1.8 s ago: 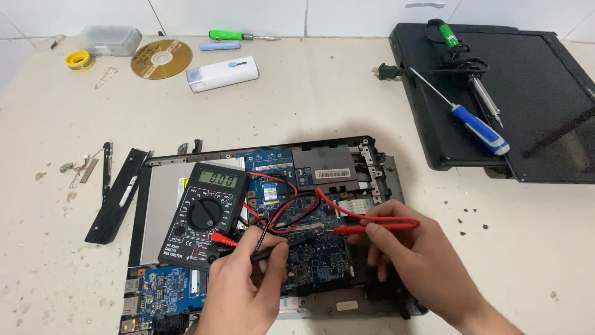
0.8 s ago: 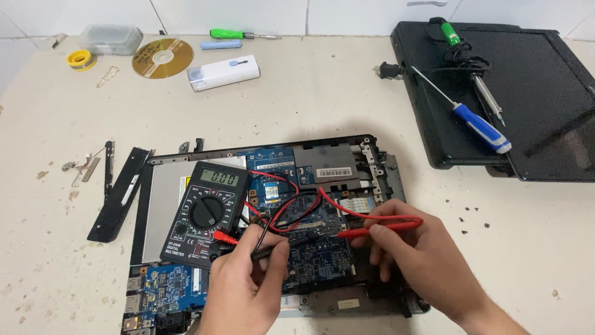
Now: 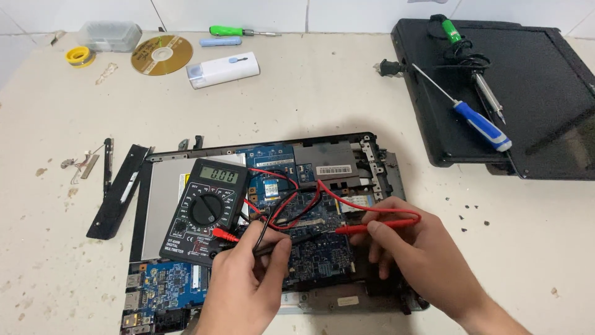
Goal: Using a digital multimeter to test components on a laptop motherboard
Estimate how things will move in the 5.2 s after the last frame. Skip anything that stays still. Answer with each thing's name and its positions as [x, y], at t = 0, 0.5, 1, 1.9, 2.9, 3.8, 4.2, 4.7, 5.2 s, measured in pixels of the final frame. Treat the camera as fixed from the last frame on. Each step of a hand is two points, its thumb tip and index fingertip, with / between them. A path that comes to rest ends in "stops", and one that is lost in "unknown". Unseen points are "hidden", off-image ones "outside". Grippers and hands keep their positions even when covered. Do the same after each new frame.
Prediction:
red multimeter probe: [372, 226] [371, 226] [371, 226] [372, 227] [369, 233] [356, 241] stops
black multimeter probe: [284, 243] [283, 243] [283, 243] [282, 243] [268, 255] [263, 256] stops
left hand: [288, 244]/[287, 252] [287, 244]/[286, 250] [287, 244]/[287, 252] [286, 244]/[282, 258] [271, 260]/[273, 260] [259, 255]/[276, 253] [260, 255]/[277, 252] [259, 255]/[276, 254] [270, 255]/[262, 269]
right hand: [370, 223]/[363, 225] [368, 224]/[362, 224] [369, 222]/[363, 225] [370, 222]/[363, 226] [366, 230]/[361, 232] [356, 238]/[351, 242] stops

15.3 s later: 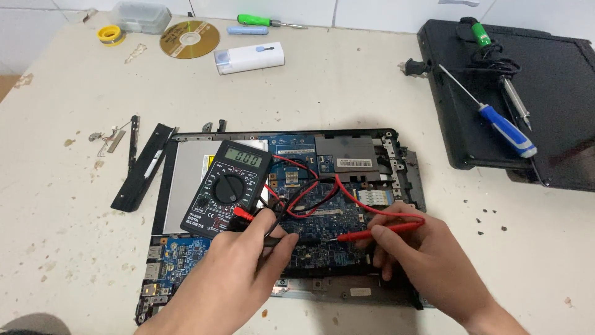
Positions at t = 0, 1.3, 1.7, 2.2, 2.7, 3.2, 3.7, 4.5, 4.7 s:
left hand: [294, 243]/[278, 249] [295, 245]/[276, 252] [293, 244]/[276, 250] [293, 245]/[274, 252] [294, 245]/[277, 251] [287, 240]/[270, 249] [291, 243]/[277, 248] [292, 243]/[273, 252] [284, 237]/[268, 246]

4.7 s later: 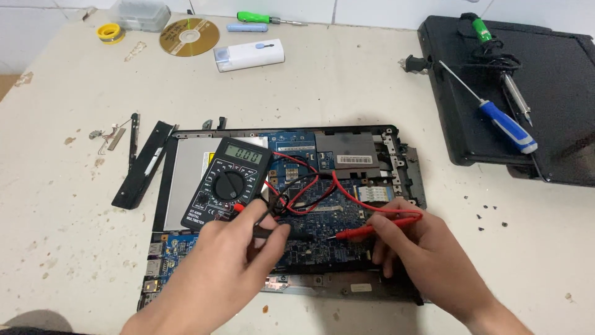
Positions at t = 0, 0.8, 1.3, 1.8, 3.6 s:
red multimeter probe: [372, 229] [371, 236] [369, 234] [369, 238] [329, 264]
black multimeter probe: [280, 234] [285, 245] [285, 242] [282, 247] hidden
right hand: [374, 217]/[372, 235] [370, 223]/[370, 244] [373, 221]/[372, 243] [371, 224]/[373, 249] [361, 267]/[343, 266]

